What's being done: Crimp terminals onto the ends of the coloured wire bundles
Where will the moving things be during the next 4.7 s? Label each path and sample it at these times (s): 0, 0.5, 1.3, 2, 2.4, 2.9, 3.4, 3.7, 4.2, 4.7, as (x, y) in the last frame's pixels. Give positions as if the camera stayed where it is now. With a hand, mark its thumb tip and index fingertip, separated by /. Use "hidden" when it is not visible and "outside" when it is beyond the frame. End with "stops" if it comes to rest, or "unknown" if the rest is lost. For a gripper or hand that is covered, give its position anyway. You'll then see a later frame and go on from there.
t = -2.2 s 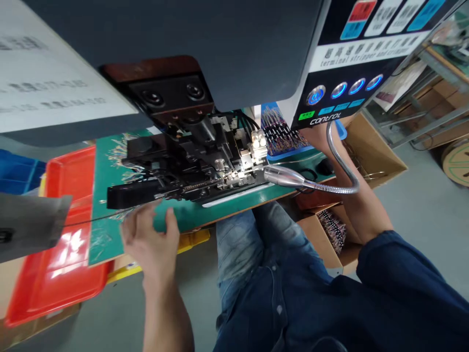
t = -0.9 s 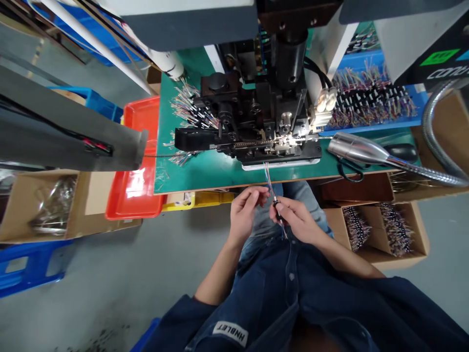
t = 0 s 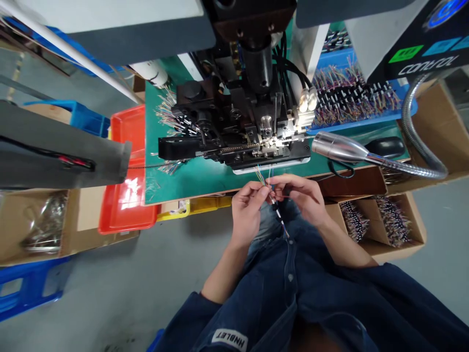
multicoloured wire bundle with black sleeve: (274, 202) (280, 203) (267, 196) (271, 192) (271, 195) (275, 193) (275, 192) (277, 194) (276, 191) (268, 187)
left hand: (268, 187)/(266, 193) (270, 188)/(269, 195) (255, 180)/(253, 189) (275, 189)/(270, 190) (278, 193)/(272, 196) (272, 186)/(269, 192) (269, 187)/(267, 191) (273, 188)/(269, 193) (277, 192)/(271, 194) (266, 177)/(264, 184)
right hand: (282, 196)/(268, 182) (271, 185)/(276, 188) (286, 194)/(281, 191) (271, 189)/(273, 185) (272, 188)/(276, 189) (270, 189)/(267, 185) (270, 192)/(267, 181) (271, 190)/(268, 188) (266, 178)/(269, 185) (266, 169)/(261, 169)

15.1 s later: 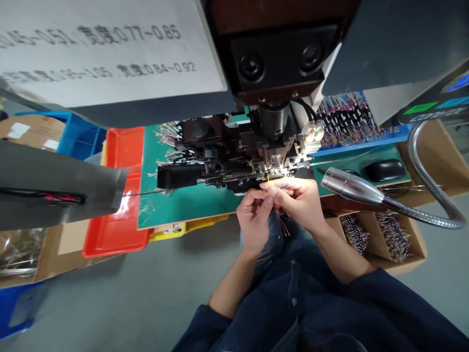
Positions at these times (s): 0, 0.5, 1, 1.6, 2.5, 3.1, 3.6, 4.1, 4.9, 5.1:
multicoloured wire bundle with black sleeve: (277, 208) (278, 208) (282, 207) (292, 207) hidden hidden hidden hidden hidden hidden
multicoloured wire bundle with black sleeve: hidden hidden hidden hidden hidden hidden (214, 214) (259, 226) (276, 238) (276, 237)
left hand: (270, 195)/(269, 201) (273, 193)/(270, 199) (273, 194)/(270, 200) (289, 208)/(283, 209) (260, 218)/(260, 216) (194, 179)/(186, 174) (217, 223)/(213, 228) (262, 246)/(259, 244) (265, 216)/(269, 213) (264, 216)/(268, 216)
right hand: (263, 189)/(263, 193) (271, 177)/(264, 189) (269, 179)/(263, 190) (277, 235)/(281, 231) unknown

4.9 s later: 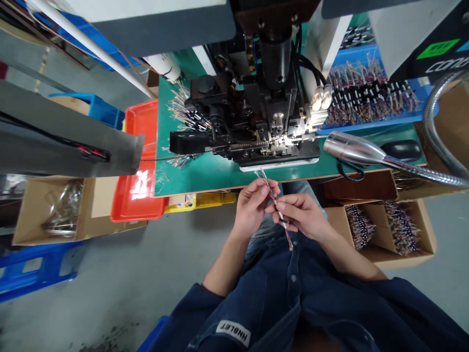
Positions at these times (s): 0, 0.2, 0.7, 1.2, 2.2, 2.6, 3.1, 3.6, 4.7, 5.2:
multicoloured wire bundle with black sleeve: (278, 208) (277, 207) (276, 206) (276, 205) (281, 198) (284, 203) (282, 199) (283, 199) (280, 200) (282, 207)
left hand: (268, 186)/(272, 186) (267, 186)/(271, 189) (268, 186)/(268, 190) (272, 185)/(269, 191) (285, 192)/(278, 195) (290, 197)/(281, 198) (286, 193)/(280, 193) (286, 191)/(280, 191) (283, 193)/(279, 197) (288, 200)/(282, 204)
right hand: (275, 207)/(266, 212) (274, 208)/(266, 211) (271, 210)/(267, 214) (274, 209)/(270, 216) (290, 185)/(285, 188) (278, 192)/(284, 193) (282, 182)/(286, 188) (279, 192)/(285, 191) (291, 173)/(287, 170) (285, 176)/(285, 182)

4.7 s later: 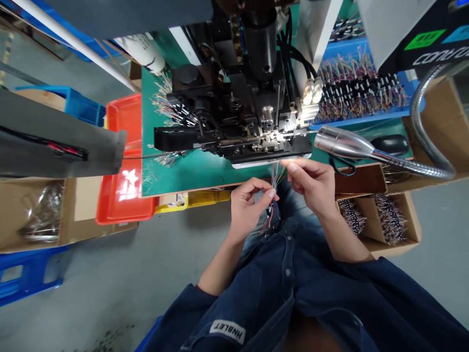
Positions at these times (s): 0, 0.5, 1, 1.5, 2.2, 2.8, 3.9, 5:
multicoloured wire bundle with black sleeve: (273, 197) (275, 203) (270, 193) (264, 175) (264, 170) (264, 169) (265, 170) (265, 174)
left hand: (276, 189)/(272, 193) (281, 196)/(275, 200) (275, 182)/(270, 186) (266, 171)/(263, 174) (261, 162)/(259, 165) (264, 161)/(261, 166) (265, 161)/(261, 168) (265, 164)/(264, 171)
right hand: (283, 168)/(279, 166) (277, 172)/(277, 178) (275, 169)/(268, 164) (270, 162)/(260, 162) (269, 143)/(260, 157) (264, 146)/(260, 159) (267, 143)/(263, 160) (268, 160)/(265, 168)

